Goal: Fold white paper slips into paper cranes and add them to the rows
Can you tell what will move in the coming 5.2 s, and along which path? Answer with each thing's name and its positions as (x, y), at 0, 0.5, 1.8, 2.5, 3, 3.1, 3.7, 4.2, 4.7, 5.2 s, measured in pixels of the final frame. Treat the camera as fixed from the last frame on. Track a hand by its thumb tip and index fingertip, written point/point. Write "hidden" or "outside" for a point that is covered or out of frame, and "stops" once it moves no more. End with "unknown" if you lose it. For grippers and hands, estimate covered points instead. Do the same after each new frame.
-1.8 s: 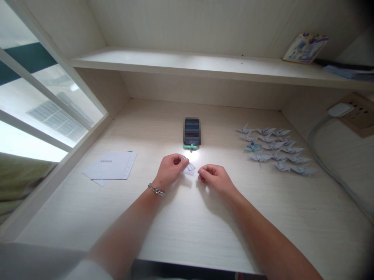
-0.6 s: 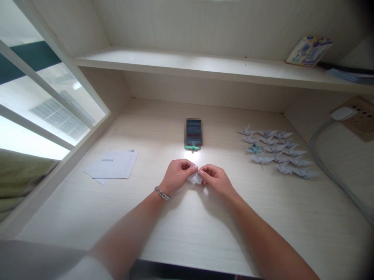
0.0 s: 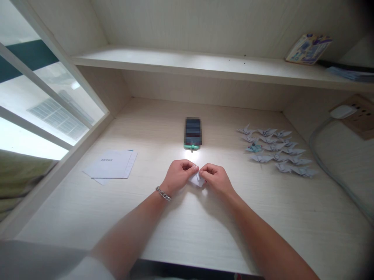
folded white paper slip: (198, 179) (195, 173) (196, 164) (196, 163) (199, 166) (200, 166) (197, 171) stops
left hand: (199, 168)/(198, 173) (193, 163)/(193, 167) (196, 168)/(196, 165) (199, 169)/(197, 162) (198, 172)/(197, 163) (199, 171)/(199, 164) (199, 172)/(199, 171) stops
right hand: (202, 173)/(200, 177) (202, 170)/(201, 173) (205, 167)/(203, 169) (203, 168)/(203, 172) (204, 168)/(205, 171) (203, 169)/(205, 171) (203, 171)/(201, 171) (205, 172)/(202, 168) stops

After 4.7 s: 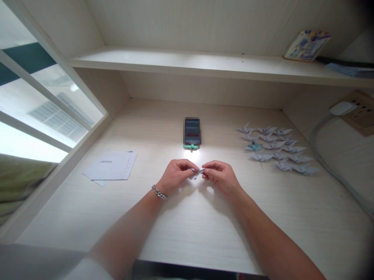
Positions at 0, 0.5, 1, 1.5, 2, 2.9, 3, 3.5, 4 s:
left hand: (198, 171)/(200, 172) (197, 171)/(198, 173) (197, 173)/(200, 174) (198, 173)/(199, 173) (195, 169)/(199, 165) (195, 171)/(199, 170) stops
right hand: (205, 171)/(203, 168) (206, 170)/(203, 168) (203, 169)/(201, 171) (201, 171)/(199, 173) (202, 170)/(200, 173) (200, 172)/(199, 176) (200, 172)/(199, 176) (200, 172)/(197, 172) (200, 173)/(197, 169)

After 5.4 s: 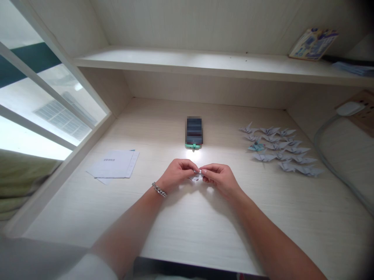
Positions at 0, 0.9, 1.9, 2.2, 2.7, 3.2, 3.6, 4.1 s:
left hand: (197, 172)/(200, 173) (196, 166)/(199, 166) (198, 169)/(198, 165) (197, 170)/(199, 171) stops

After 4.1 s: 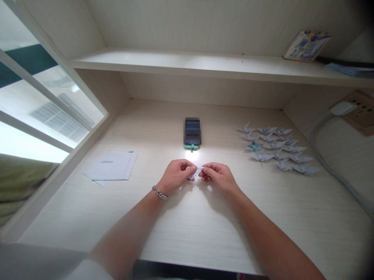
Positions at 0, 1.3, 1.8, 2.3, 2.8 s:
folded white paper slip: (196, 172) (201, 169) (200, 170) (196, 174) (189, 167)
left hand: (198, 168)/(198, 172) (195, 172)/(202, 172) (198, 170)/(200, 171) (197, 172)/(199, 175) (190, 166)/(191, 170)
right hand: (203, 168)/(201, 170) (205, 173)/(206, 170) (205, 171)/(203, 173) (204, 175)/(200, 178) (210, 173)/(207, 176)

